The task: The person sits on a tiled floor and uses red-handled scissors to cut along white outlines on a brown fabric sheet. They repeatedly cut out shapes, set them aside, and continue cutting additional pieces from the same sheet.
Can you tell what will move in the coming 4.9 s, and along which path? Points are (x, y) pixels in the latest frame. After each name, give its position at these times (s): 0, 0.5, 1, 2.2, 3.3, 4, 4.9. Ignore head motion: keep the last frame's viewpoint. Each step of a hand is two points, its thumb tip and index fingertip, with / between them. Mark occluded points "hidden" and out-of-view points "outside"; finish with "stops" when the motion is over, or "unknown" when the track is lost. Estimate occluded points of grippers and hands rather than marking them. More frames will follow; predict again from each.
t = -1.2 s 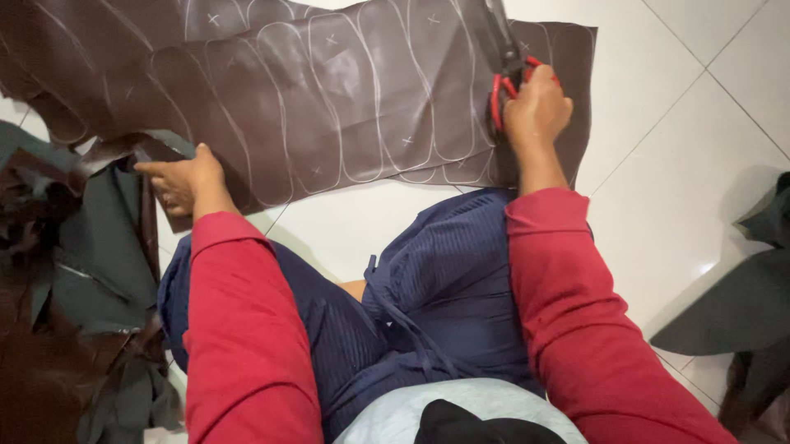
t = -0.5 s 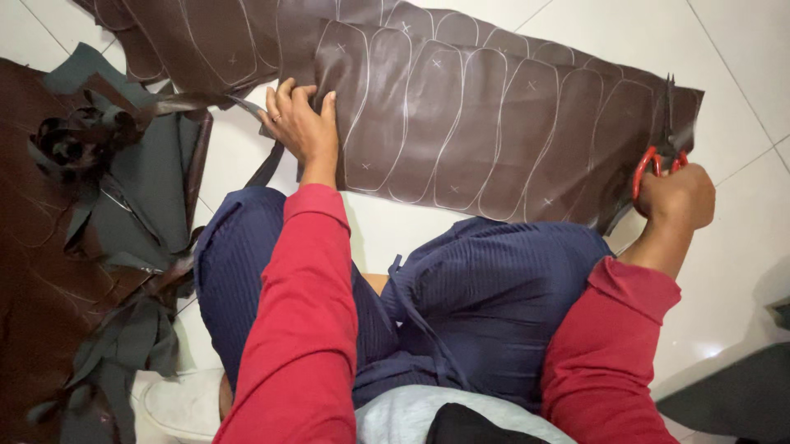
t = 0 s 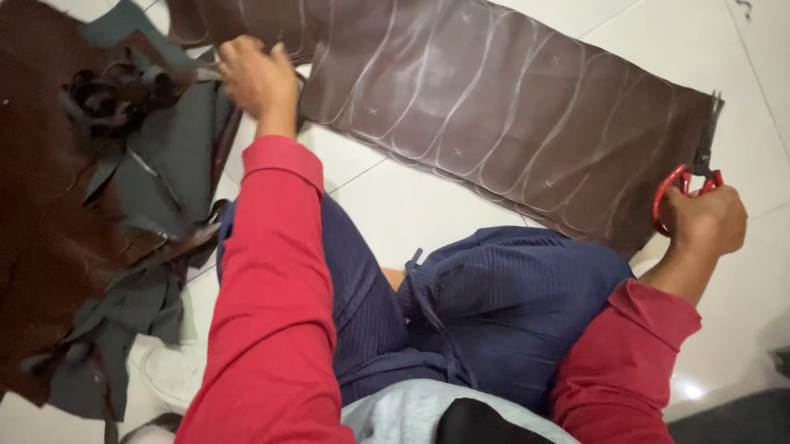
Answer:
red-handled scissors: (701, 166) (626, 138) (621, 132) (589, 146) (740, 218) (482, 235) hidden
bunch of dark fabric strips: (117, 96) (117, 96) (71, 197) (208, 129) (564, 130) (386, 214) (495, 275)
left hand: (281, 51)/(257, 49) (172, 126)/(123, 125) outside (107, 56)/(112, 60) unknown
right hand: (670, 187)/(690, 206) (609, 161)/(638, 164) (603, 156)/(633, 163) (576, 165)/(606, 169) (662, 231)/(654, 241) (451, 271)/(474, 248) outside

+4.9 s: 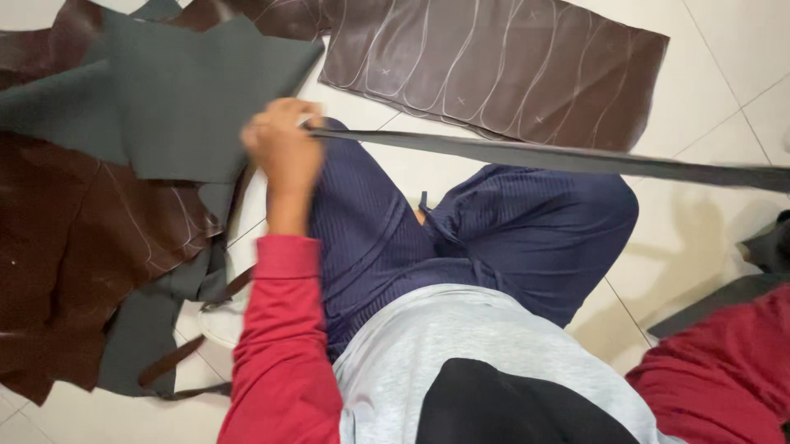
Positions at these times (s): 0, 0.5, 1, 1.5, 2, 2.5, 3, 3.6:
red-handled scissors: hidden hidden (569, 104) (534, 117) (496, 144) (618, 130) (647, 154) (662, 153)
bunch of dark fabric strips: (518, 153) (540, 156) (403, 187) (201, 425) (188, 428) hidden hidden hidden
irregular brown sheet with gray backing: (197, 96) (197, 96) (197, 96) (197, 96) (188, 86) (497, 38) (531, 68) (534, 62)
left hand: (311, 117)/(304, 113) (266, 82)/(278, 61) (387, 204)/(391, 166) (199, 430)/(190, 431) (157, 112)/(155, 147) (540, 140)/(546, 113) (480, 120)/(466, 120) (414, 100)/(403, 90)

